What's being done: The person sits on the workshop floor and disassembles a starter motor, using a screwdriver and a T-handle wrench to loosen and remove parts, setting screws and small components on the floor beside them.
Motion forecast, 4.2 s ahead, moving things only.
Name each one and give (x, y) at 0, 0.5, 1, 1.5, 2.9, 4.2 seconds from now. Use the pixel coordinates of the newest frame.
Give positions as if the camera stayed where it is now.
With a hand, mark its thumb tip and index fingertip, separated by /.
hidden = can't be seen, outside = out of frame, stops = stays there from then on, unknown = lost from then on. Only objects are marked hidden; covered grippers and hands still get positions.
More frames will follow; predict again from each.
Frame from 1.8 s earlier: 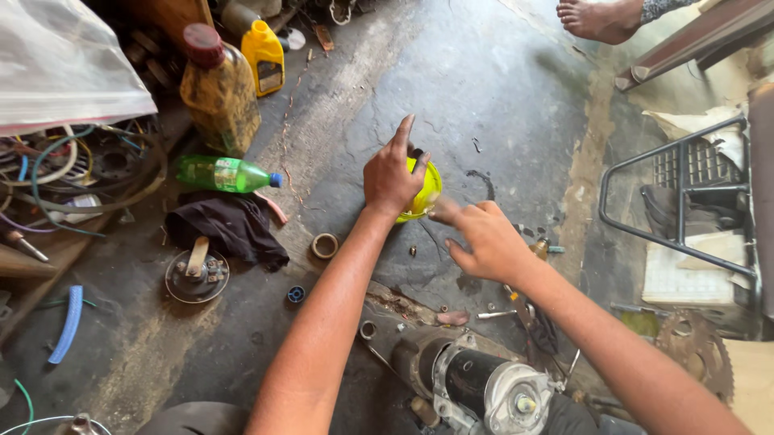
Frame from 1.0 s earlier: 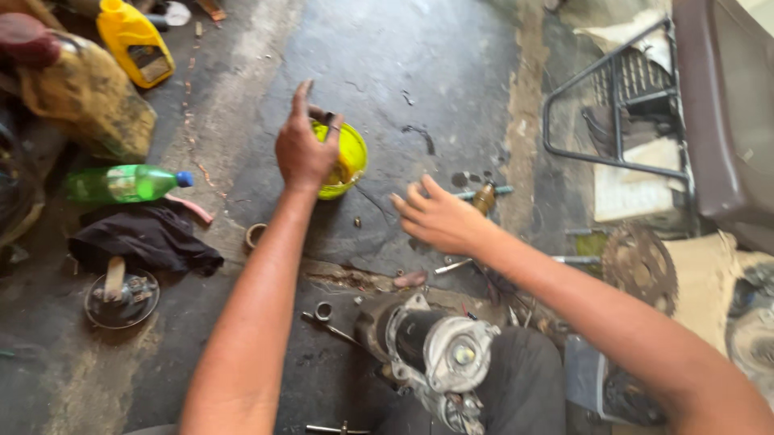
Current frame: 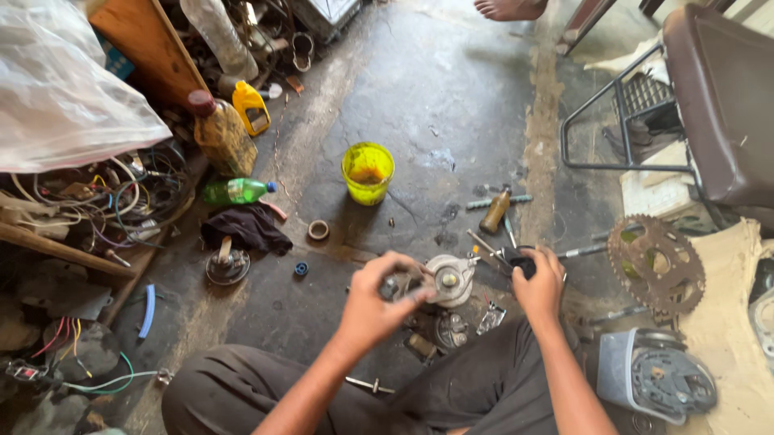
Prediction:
small dark rag: (520, 261) (493, 257) (493, 257) (493, 257) (541, 271) (222, 256)
left hand: (432, 292)/(416, 274) (444, 310)/(453, 272) (399, 272)/(391, 242) (408, 287)/(406, 255) (341, 298)/(346, 289) (213, 217)/(205, 205)
right hand: (515, 263)/(521, 244) (464, 316)/(464, 297) (449, 289)/(450, 270) (458, 299)/(444, 274) (550, 280)/(560, 283) (479, 318)/(463, 274)

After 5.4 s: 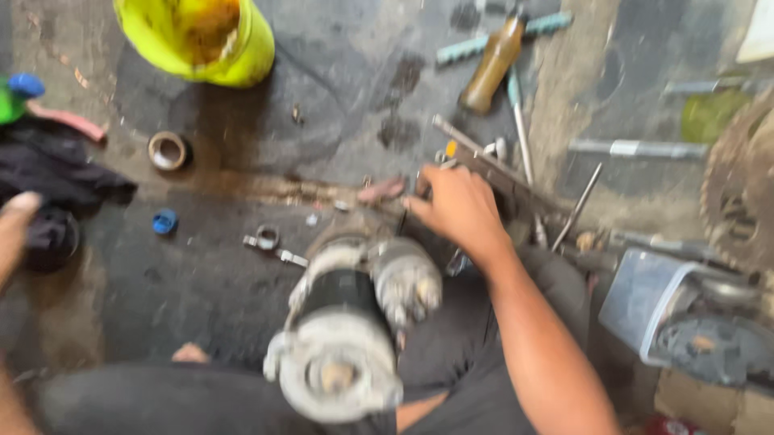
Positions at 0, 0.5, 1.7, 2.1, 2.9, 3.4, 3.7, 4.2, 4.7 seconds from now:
starter motor: (345, 320) (345, 320) (345, 320) (345, 320) (345, 320) (345, 320) (345, 320) (345, 320) (334, 302)
left hand: (69, 182)/(52, 173) (328, 371)/(330, 345) outside outside outside outside outside/(476, 421) outside (358, 351)/(288, 274)
right hand: (409, 205)/(423, 190) (420, 197)/(429, 186) outside outside outside outside (468, 364)/(480, 338) outside outside

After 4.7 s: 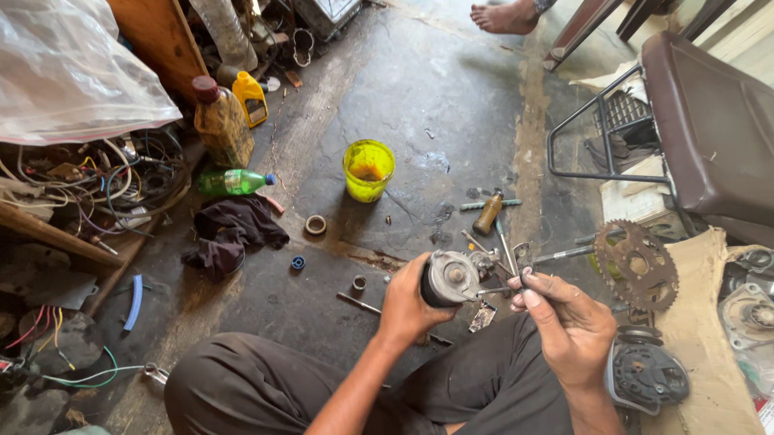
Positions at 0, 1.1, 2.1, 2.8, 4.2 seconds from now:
long through bolt: (498, 290) (473, 291) stops
small metal bracket: (521, 259) (477, 300) (470, 305) (472, 297) (472, 299)
left hand: (456, 307)/(432, 253) (458, 319)/(425, 251) (460, 320)/(428, 257) (459, 286)/(467, 270) (461, 285)/(467, 268)
right hand: (534, 296)/(531, 278) (482, 308)/(480, 293) (480, 310)/(475, 293) (476, 306)/(488, 303) (481, 306)/(483, 299)

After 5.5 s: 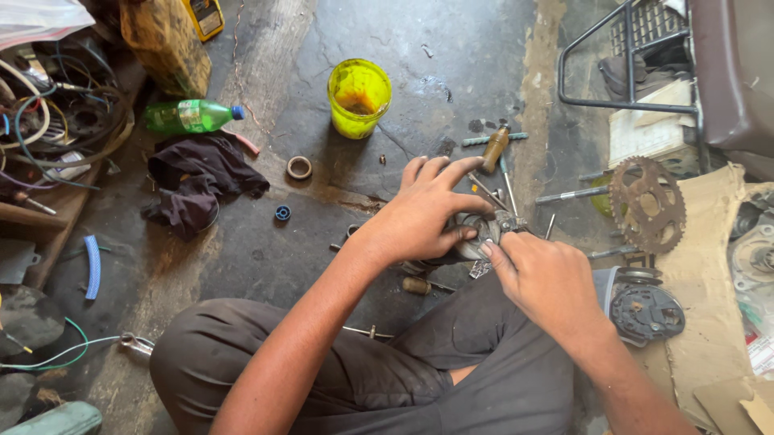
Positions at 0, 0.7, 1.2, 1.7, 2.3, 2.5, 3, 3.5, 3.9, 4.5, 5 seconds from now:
starter motor: (460, 239) (462, 238) (440, 230) (440, 230) (440, 230) (440, 230) (440, 230) (440, 230) (440, 230) (440, 230) (457, 221)
ratchet wrench with socket extension: hidden hidden (573, 216) (593, 213) (573, 196) (687, 215) (664, 361) (650, 384) outside outside (531, 197)
left hand: (471, 240)/(486, 217) (469, 236)/(484, 213) (433, 200)/(434, 166) (208, 318)/(195, 301) (356, 297)/(365, 277) (430, 309)/(449, 289) (544, 317)/(507, 310) (540, 329)/(507, 314) (554, 345)/(542, 337) (556, 322)/(546, 301) (460, 204)/(458, 180)
right hand: (488, 252)/(514, 261) (490, 260)/(507, 261) (543, 333)/(568, 316) (536, 205)/(536, 194) (516, 187)/(530, 174) (595, 198)/(611, 181) (594, 328)/(581, 295) (594, 325)/(561, 284) (600, 328)/(568, 305) (578, 327)/(579, 307) (518, 194)/(521, 173)

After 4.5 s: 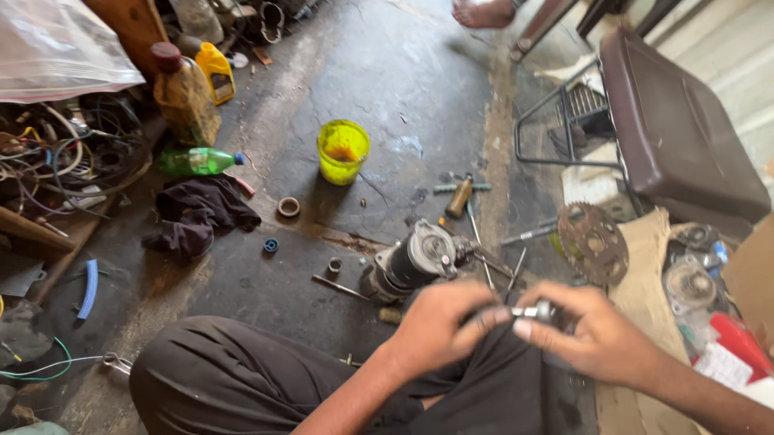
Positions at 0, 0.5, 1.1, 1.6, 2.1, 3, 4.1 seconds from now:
starter motor: (414, 261) (429, 253) (430, 249) (431, 243) (432, 244) (429, 245) (424, 242)
ratchet wrench with socket extension: (532, 312) (446, 192) (409, 177) (416, 179) (419, 182) (418, 180) (411, 185)
left hand: (500, 317)/(493, 303) (426, 232)/(424, 213) (428, 217)/(418, 204) (423, 211)/(424, 199) (428, 207)/(430, 195) (428, 208)/(424, 197) (425, 205)/(425, 191)
right hand: (523, 328)/(525, 313) (465, 216)/(467, 201) (453, 194)/(446, 183) (442, 198)/(450, 185) (447, 200)/(451, 187) (453, 196)/(447, 177) (448, 194)/(448, 186)

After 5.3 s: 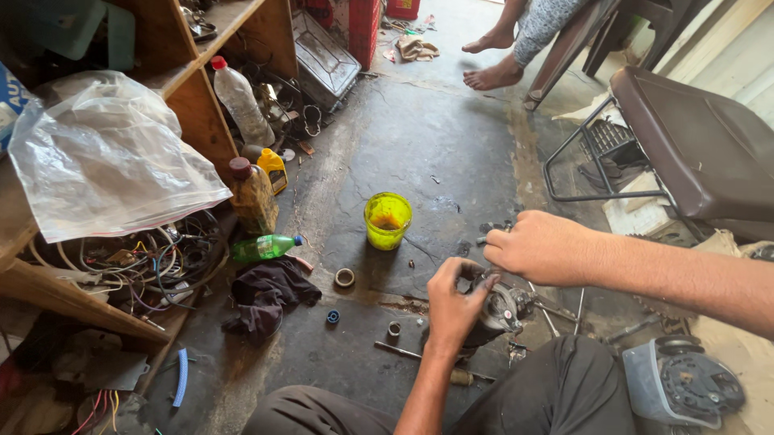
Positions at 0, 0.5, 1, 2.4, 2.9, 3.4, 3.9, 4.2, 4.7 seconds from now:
ratchet wrench with socket extension: (493, 268) (517, 245) (521, 247) (514, 245) (513, 242) (508, 255) (519, 250) (519, 253) (528, 256)
left hand: (496, 280)/(480, 270) (486, 281)/(485, 268) (492, 283)/(489, 270) (494, 284)/(492, 273) (494, 281)/(490, 268) (492, 283)/(492, 268) (494, 282)/(492, 269) stops
right hand: (513, 267)/(508, 256) (532, 272)/(537, 254) (521, 263)/(535, 245) (529, 264)/(517, 234) (524, 259)/(525, 233) (521, 264)/(502, 238) (519, 264)/(504, 225) (527, 269)/(496, 232) (530, 272)/(521, 248)

